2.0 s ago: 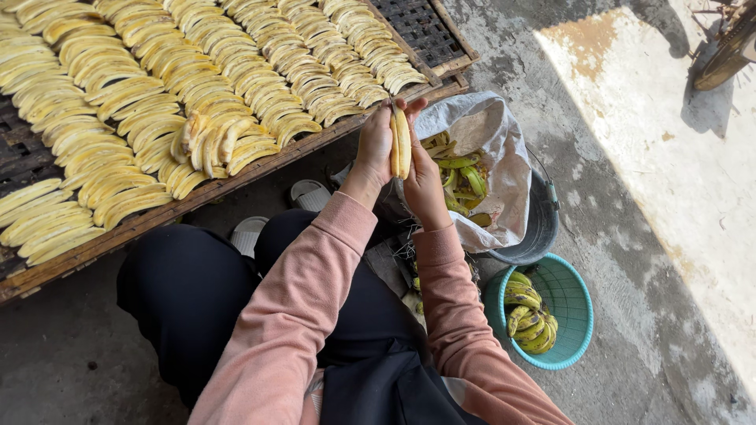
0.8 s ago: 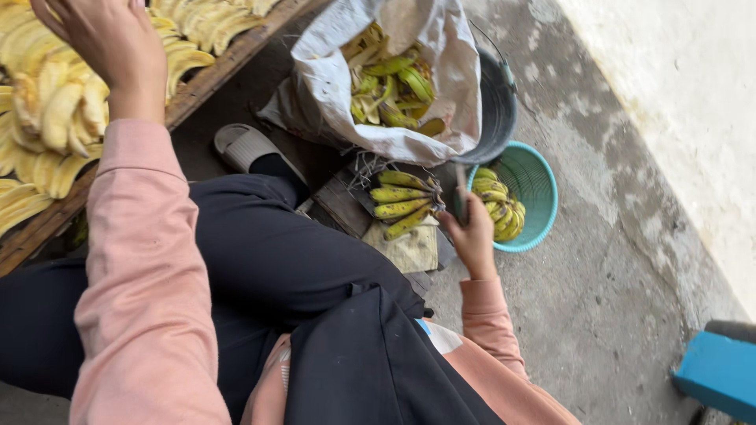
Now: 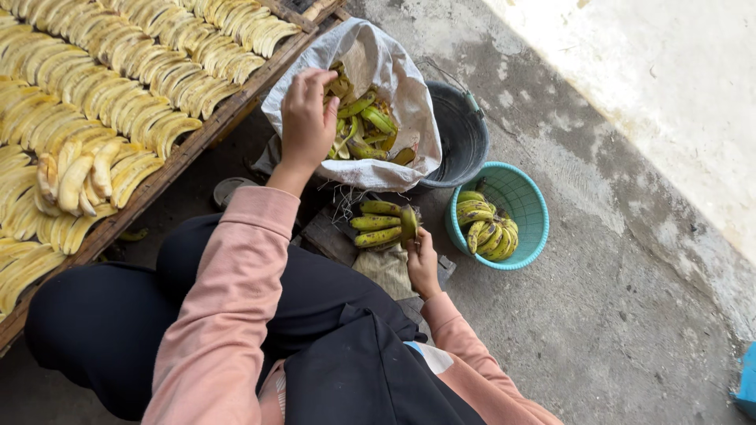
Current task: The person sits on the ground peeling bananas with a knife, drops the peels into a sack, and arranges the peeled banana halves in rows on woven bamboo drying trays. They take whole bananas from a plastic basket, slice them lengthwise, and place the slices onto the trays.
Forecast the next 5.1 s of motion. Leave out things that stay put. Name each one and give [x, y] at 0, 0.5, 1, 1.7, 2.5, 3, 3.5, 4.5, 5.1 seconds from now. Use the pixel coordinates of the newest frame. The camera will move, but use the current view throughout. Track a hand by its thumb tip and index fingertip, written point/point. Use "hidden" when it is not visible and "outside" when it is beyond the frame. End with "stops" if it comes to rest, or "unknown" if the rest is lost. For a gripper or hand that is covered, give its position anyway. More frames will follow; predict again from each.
knife with dark handle: [417, 231] [400, 179] [372, 94] [381, 91] [390, 80] [379, 64] [387, 92] [392, 82] [391, 113]
small banana: [409, 224] [399, 138] [344, 86] [344, 90] [331, 80] [339, 87] [324, 89] [335, 83] [320, 89]
left hand: [338, 97]/[332, 74] [409, 150]/[413, 138] [362, 102]/[364, 81] [359, 99]/[368, 82] [313, 69]/[323, 54] [312, 71]/[317, 65] [308, 72]/[321, 78] [343, 84]/[343, 74] [294, 62]/[294, 52]
right hand: [409, 241]/[413, 228] [403, 169]/[411, 149] [382, 121]/[393, 84] [387, 86]/[377, 95] [367, 81]/[377, 64] [358, 60]/[353, 67] [378, 77]/[374, 85] [385, 63]/[384, 65] [393, 95]/[382, 79]

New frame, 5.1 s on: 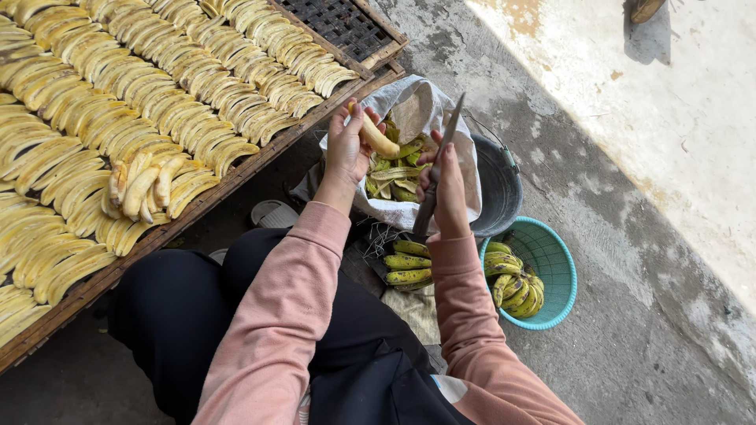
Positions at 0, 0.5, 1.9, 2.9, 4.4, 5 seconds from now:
knife with dark handle: [439, 163] [358, 171] [323, 91] [388, 278] [481, 290] [431, 146]
small banana: [374, 133] [345, 132] [251, 144] hidden hidden [103, 198]
small banana: hidden hidden hidden [404, 265] [472, 270] [412, 142]
left hand: [356, 108]/[356, 99] [321, 101]/[346, 99] [255, 98]/[271, 83] [365, 119]/[356, 127] [454, 253]/[465, 234] [421, 155]/[417, 132]
right hand: [445, 148]/[434, 131] [370, 192]/[369, 155] [335, 101]/[296, 55] [394, 291]/[400, 267] [467, 277]/[463, 265] [435, 173]/[452, 137]

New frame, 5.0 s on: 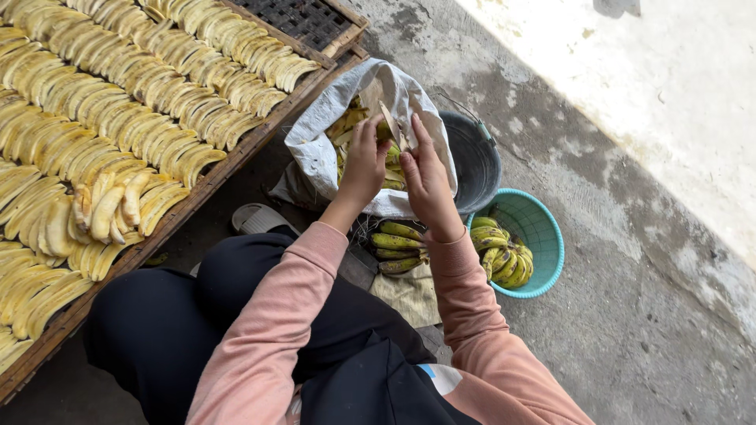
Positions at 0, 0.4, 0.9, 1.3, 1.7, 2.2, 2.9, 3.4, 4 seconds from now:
knife with dark handle: [395, 130] [382, 126] [402, 112] [407, 149] [386, 115] [447, 66] [395, 102] [429, 95] [368, 105]
small banana: [378, 128] [372, 122] [365, 113] [315, 88] [337, 108] [371, 116] [366, 129] [355, 146] [350, 133]
left hand: [388, 140]/[381, 116] [379, 132]/[378, 106] [368, 120]/[373, 96] [309, 94]/[295, 69] [340, 107]/[339, 94] [363, 116]/[380, 109] [354, 111]/[362, 112] [365, 133]/[364, 107] [335, 109]/[343, 101]
right hand: [402, 157]/[416, 118] [388, 147]/[407, 114] [410, 102]/[391, 113] [418, 119]/[397, 136] [363, 131]/[367, 116] [431, 81]/[428, 88] [373, 103]/[369, 111] [412, 84]/[408, 94] [355, 130]/[359, 123]

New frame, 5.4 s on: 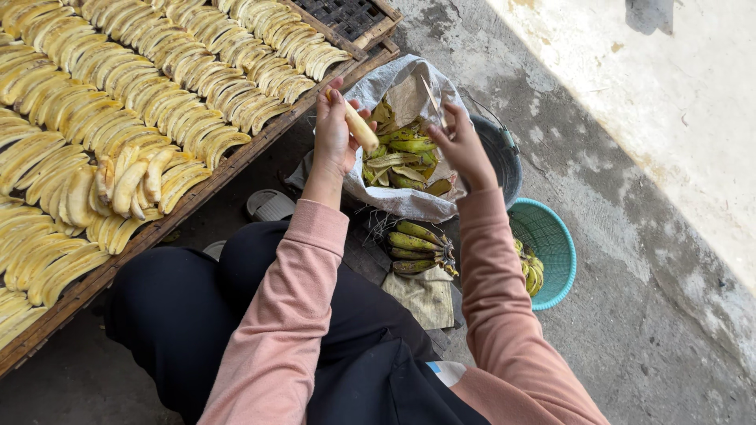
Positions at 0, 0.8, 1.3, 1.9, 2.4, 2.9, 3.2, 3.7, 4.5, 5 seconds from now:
knife with dark handle: [437, 111] [357, 164] [356, 136] [316, 117] [441, 197] [459, 259] [452, 262] [430, 262] [434, 253] [440, 258]
small banana: [357, 123] [346, 130] [351, 140] [307, 141] [104, 175] [69, 196] [44, 211] stops
small banana: hidden hidden hidden hidden hidden [419, 235] [409, 234] [382, 234] [414, 217] [374, 124]
small bunch of green bananas: [418, 248] [418, 248] [418, 248] [418, 248] [418, 248] [418, 248] [417, 255] [398, 252] [405, 257] [398, 248]
left hand: [334, 92]/[342, 82] [321, 94]/[339, 93] [336, 103]/[350, 105] [295, 106]/[320, 93] [120, 137]/[88, 135] [307, 127]/[329, 119] [421, 247]/[426, 236] [399, 239]/[400, 228] [424, 228]/[414, 209] [376, 120]/[382, 116]
right hand: [428, 125]/[439, 103] [370, 182]/[365, 147] [368, 165]/[365, 131] [334, 145]/[326, 109] [433, 168]/[422, 163] [442, 257]/[446, 261] [434, 250]/[437, 258] [414, 253]/[417, 251] [422, 244]/[430, 246] [442, 255]/[434, 240]

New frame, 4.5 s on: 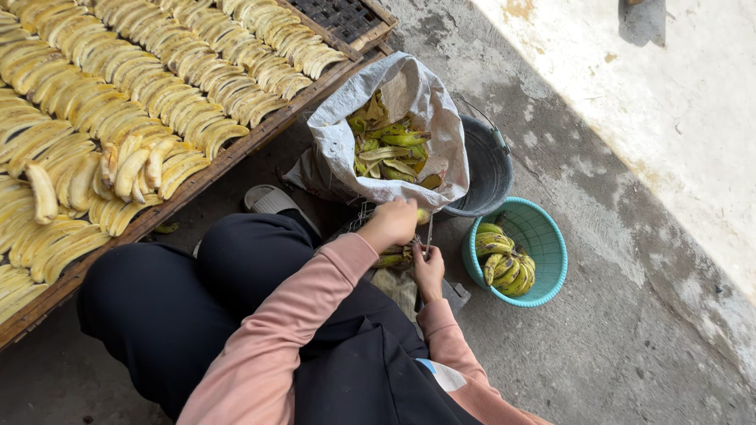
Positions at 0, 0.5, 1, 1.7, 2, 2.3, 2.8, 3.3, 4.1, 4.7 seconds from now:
knife with dark handle: [426, 250] [430, 253] [389, 140] [411, 127] [379, 145] [393, 127] [413, 103] [405, 95] [444, 84] [411, 96]
small banana: [408, 215] [366, 119] [378, 134] [371, 124] [369, 121] [376, 131] [380, 134] [378, 140] [343, 130] [362, 125]
left hand: [416, 225]/[407, 207] [367, 114]/[374, 111] [388, 132]/[388, 133] [390, 129]/[369, 113] [375, 117]/[379, 123] [378, 129]/[387, 132] [387, 129]/[391, 117] [364, 124]/[376, 121] [317, 114]/[329, 104] [332, 120]/[340, 115]
right hand: [414, 241]/[422, 244] [431, 249]/[425, 235] [400, 166]/[417, 130] [412, 145]/[409, 128] [388, 160]/[403, 135] [413, 135]/[404, 127] [408, 108]/[409, 100] [391, 110]/[385, 115] [426, 100]/[425, 96] [383, 127]/[392, 118]

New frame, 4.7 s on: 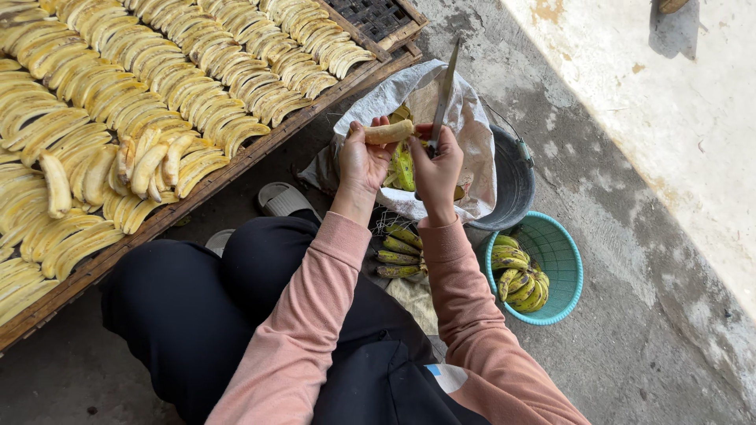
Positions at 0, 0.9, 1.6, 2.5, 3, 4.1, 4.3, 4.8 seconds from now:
knife with dark handle: [443, 106] [362, 169] [348, 122] [454, 190] [375, 265] [393, 228] [409, 234] [455, 241]
small banana: [387, 132] [350, 131] [350, 147] [95, 152] [103, 192] stops
small green banana: hidden hidden hidden hidden [393, 259] [390, 242] [399, 254] [444, 229]
left hand: [355, 123]/[364, 118] [329, 101]/[349, 93] [343, 113]/[355, 108] [113, 120]/[92, 118] unknown
right hand: [411, 136]/[421, 127] [380, 190]/[373, 155] [367, 159]/[363, 127] [452, 213]/[475, 172] [389, 278]/[393, 261] [410, 250]/[406, 231] [416, 255]/[414, 236] [437, 250]/[434, 239]

